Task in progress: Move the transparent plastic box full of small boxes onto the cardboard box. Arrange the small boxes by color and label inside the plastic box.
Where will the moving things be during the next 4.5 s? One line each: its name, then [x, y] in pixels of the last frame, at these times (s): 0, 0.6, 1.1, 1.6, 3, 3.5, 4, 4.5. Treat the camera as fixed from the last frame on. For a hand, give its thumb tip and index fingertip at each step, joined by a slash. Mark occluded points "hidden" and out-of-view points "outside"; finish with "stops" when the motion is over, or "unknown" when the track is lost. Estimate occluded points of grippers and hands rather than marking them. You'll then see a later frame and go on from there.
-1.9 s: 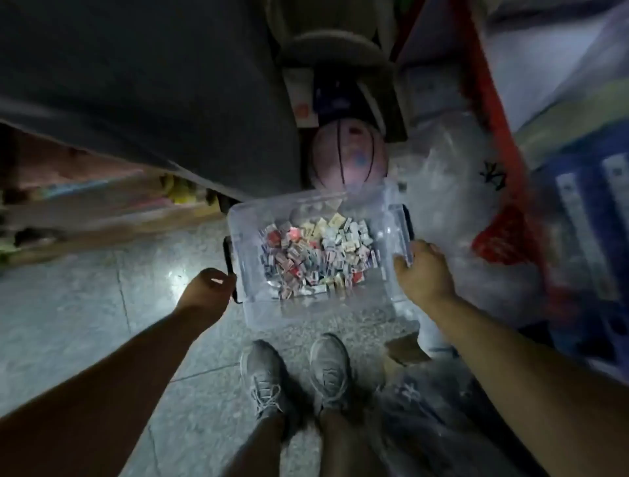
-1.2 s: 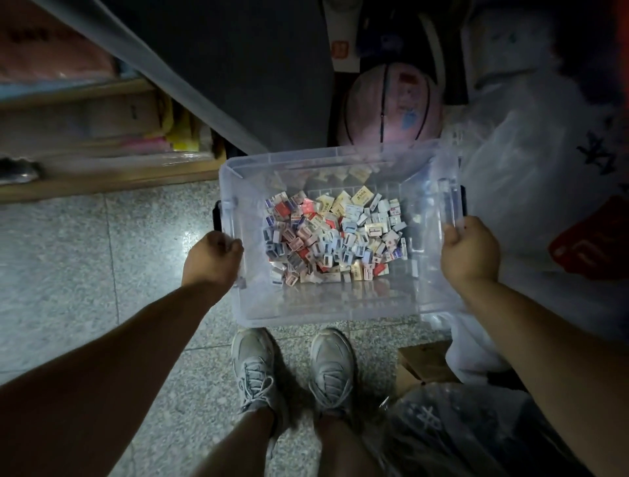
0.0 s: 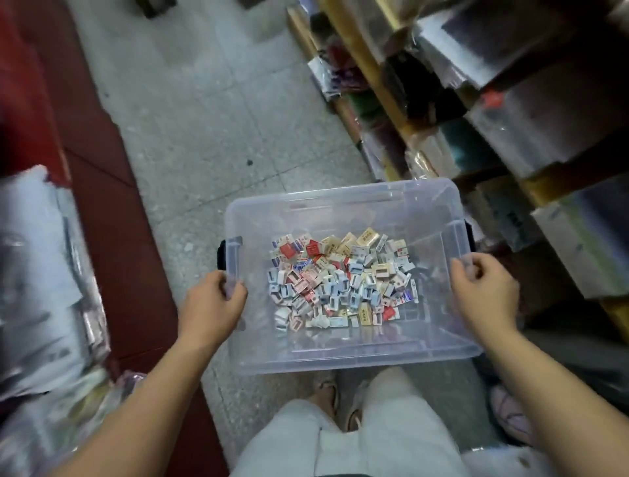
transparent plastic box: [346, 278] [218, 98] outside outside outside outside outside outside
left hand: [238, 282]/[231, 294] [122, 131]/[119, 141] outside outside outside outside outside outside
right hand: [457, 263]/[459, 273] [297, 40]/[305, 52] outside outside outside outside outside outside

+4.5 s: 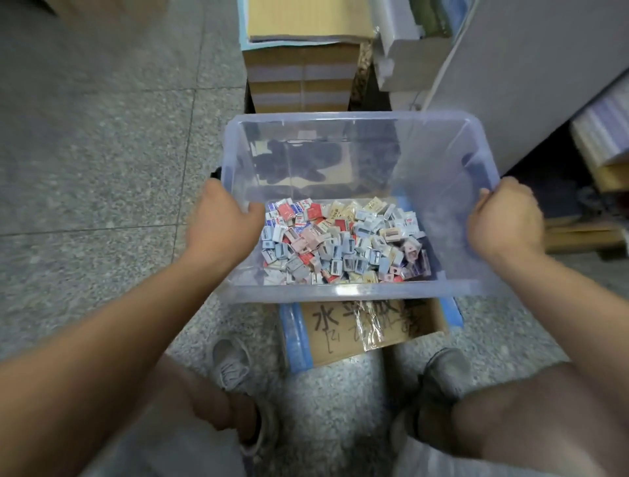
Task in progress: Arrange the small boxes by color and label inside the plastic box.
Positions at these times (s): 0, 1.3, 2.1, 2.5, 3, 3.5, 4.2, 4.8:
left hand: [254, 201]/[228, 199] [352, 253]/[341, 218] [332, 272]/[342, 250] [321, 227]/[296, 189] [324, 233]/[309, 216] [330, 247]/[324, 226] [343, 256]/[334, 261] [323, 228]/[323, 216]
right hand: [491, 192]/[502, 196] [351, 246]/[353, 216] [403, 284]/[384, 276] [355, 250]/[340, 207] [334, 255]/[325, 211] [337, 258]/[328, 228] [370, 280]/[352, 265] [365, 229]/[363, 227]

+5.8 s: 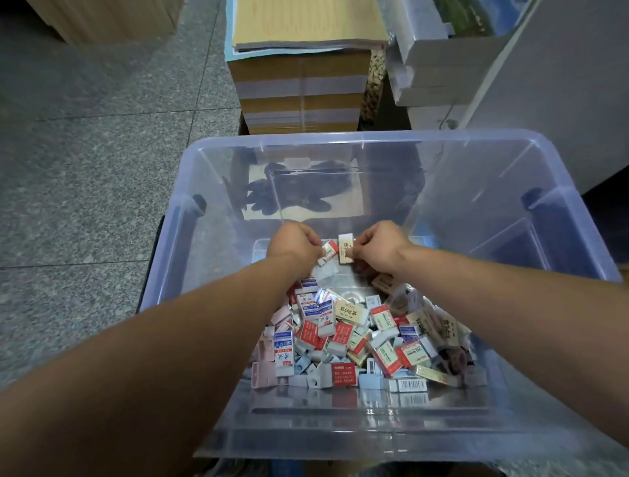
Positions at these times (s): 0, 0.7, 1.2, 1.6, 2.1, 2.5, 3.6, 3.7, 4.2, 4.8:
small tan box: hidden hidden [368, 265] [362, 248] [364, 250] [366, 246] [370, 253] stops
small blue and white box: hidden hidden hidden hidden [312, 297] [312, 297] [299, 244] [299, 245] [307, 254] [309, 254]
small cream box: hidden hidden hidden hidden hidden hidden [358, 284] [351, 284] [355, 262] [382, 251]
left hand: [323, 253]/[321, 252] [314, 269]/[301, 263] [316, 254]/[305, 250] [319, 277]/[314, 260] [324, 267]/[316, 255] [322, 267]/[317, 257] [304, 255]/[303, 255] [303, 258]/[301, 260] [311, 262]/[302, 256] [307, 268]/[302, 245]
right hand: [346, 253]/[355, 260] [366, 270]/[368, 265] [358, 252]/[376, 263] [352, 268]/[368, 250] [366, 260]/[369, 243] [361, 253]/[378, 247] [367, 274]/[369, 276] [353, 279]/[364, 275] [360, 264]/[370, 267] [388, 259]/[394, 258]

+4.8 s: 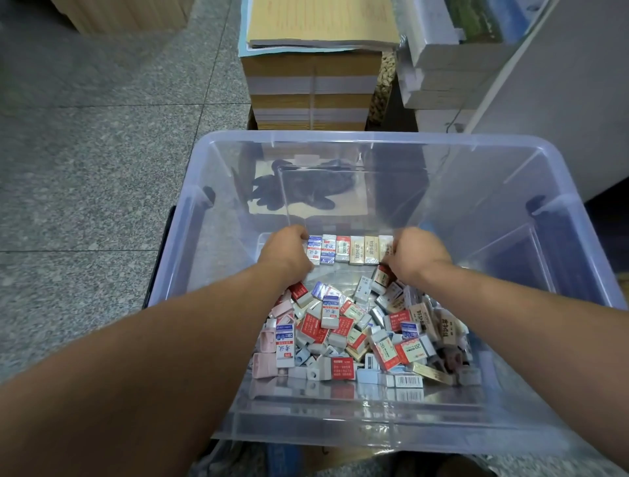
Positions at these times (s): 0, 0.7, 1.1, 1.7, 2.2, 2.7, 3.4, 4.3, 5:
small blue and white box: hidden [333, 297] [314, 251] [301, 247] [304, 248] [302, 245] [302, 245] hidden hidden
small red and cream box: [381, 278] [380, 276] [379, 282] [402, 246] stops
small blue and white box: hidden hidden hidden [333, 298] [333, 298] [333, 298] [333, 298] [329, 265] [301, 243]
small blue and white box: hidden hidden hidden hidden hidden hidden hidden [392, 302] [318, 240]
left hand: [311, 263]/[307, 239] [327, 290]/[321, 289] [307, 254]/[295, 255] [303, 255]/[288, 257] [311, 265]/[299, 242] [309, 263]/[297, 241] [314, 296]/[315, 277] [325, 277]/[324, 258] [295, 247]/[294, 245]
right hand: [390, 257]/[396, 257] [377, 289]/[382, 273] [372, 303]/[380, 278] [405, 254]/[401, 241] [423, 256]/[411, 244] [409, 249]/[406, 241] [394, 292]/[390, 279] [384, 312]/[394, 306] [318, 241]/[326, 246]

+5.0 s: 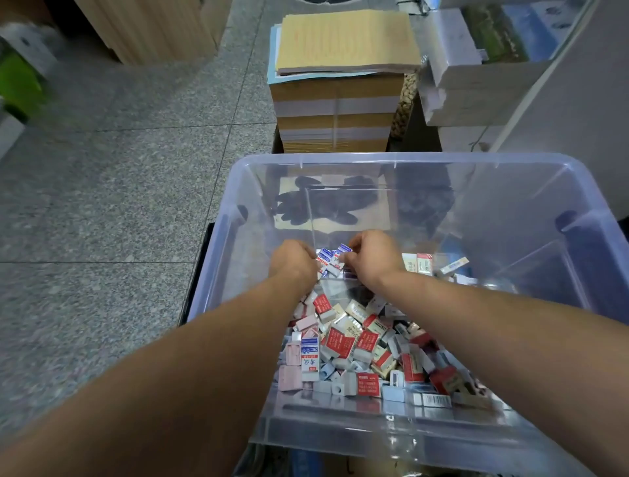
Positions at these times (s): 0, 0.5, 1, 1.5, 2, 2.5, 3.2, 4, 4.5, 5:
small tan box: hidden hidden [355, 310] [361, 309] [347, 259] [351, 266] [353, 261] stops
small pale blue box: hidden hidden hidden [386, 293] [373, 263] [365, 265] stops
small pale blue box: hidden hidden hidden hidden [374, 293] [374, 293] [377, 291] [380, 269] [382, 263] [379, 261]
left hand: [318, 262]/[317, 260] [319, 259]/[312, 262] [342, 308]/[349, 302] [352, 305]/[352, 294] [348, 263]/[334, 256] [342, 278]/[343, 255] [376, 299]/[364, 289] [376, 278]/[367, 274] [383, 272]/[377, 247] [380, 273]/[371, 253]
right hand: [341, 256]/[348, 262] [338, 268]/[340, 259] [396, 316]/[394, 303] [397, 296]/[387, 288] [368, 266]/[382, 261] [377, 273]/[372, 259] [408, 316]/[395, 302] [401, 260]/[409, 268] [397, 279]/[401, 262] [396, 273]/[403, 263]

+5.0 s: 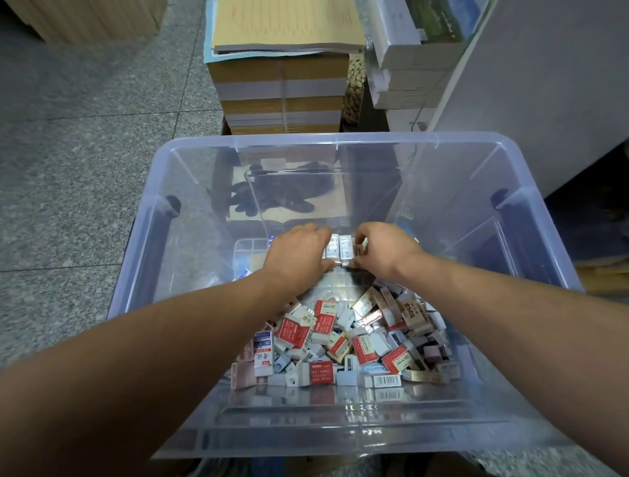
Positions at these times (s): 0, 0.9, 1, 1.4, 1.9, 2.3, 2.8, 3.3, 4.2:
small red and white box: hidden [326, 307] [324, 301] [273, 241] [272, 243] [274, 243] [275, 243] [273, 246] hidden
small tan box: hidden [379, 304] [378, 295] [368, 240] [358, 243] [378, 249] [372, 245] [373, 246] hidden
small red box: hidden hidden hidden [323, 302] [323, 302] [323, 302] [323, 302] [323, 302] [289, 250]
small red box: hidden hidden hidden hidden hidden hidden hidden [359, 316] [331, 261]
left hand: [335, 259]/[325, 240] [322, 303]/[329, 300] [320, 299]/[328, 295] [262, 251]/[269, 249] [269, 249]/[271, 254] [271, 250]/[272, 253] [269, 248]/[269, 250] [311, 293]/[320, 278] [287, 249]/[290, 238]
right hand: [350, 259]/[356, 248] [387, 308]/[393, 300] [384, 292]/[390, 287] [376, 245]/[378, 245] [371, 252]/[370, 254] [383, 250]/[394, 252] [370, 261]/[381, 259] [367, 324]/[353, 307] [322, 256]/[334, 254]

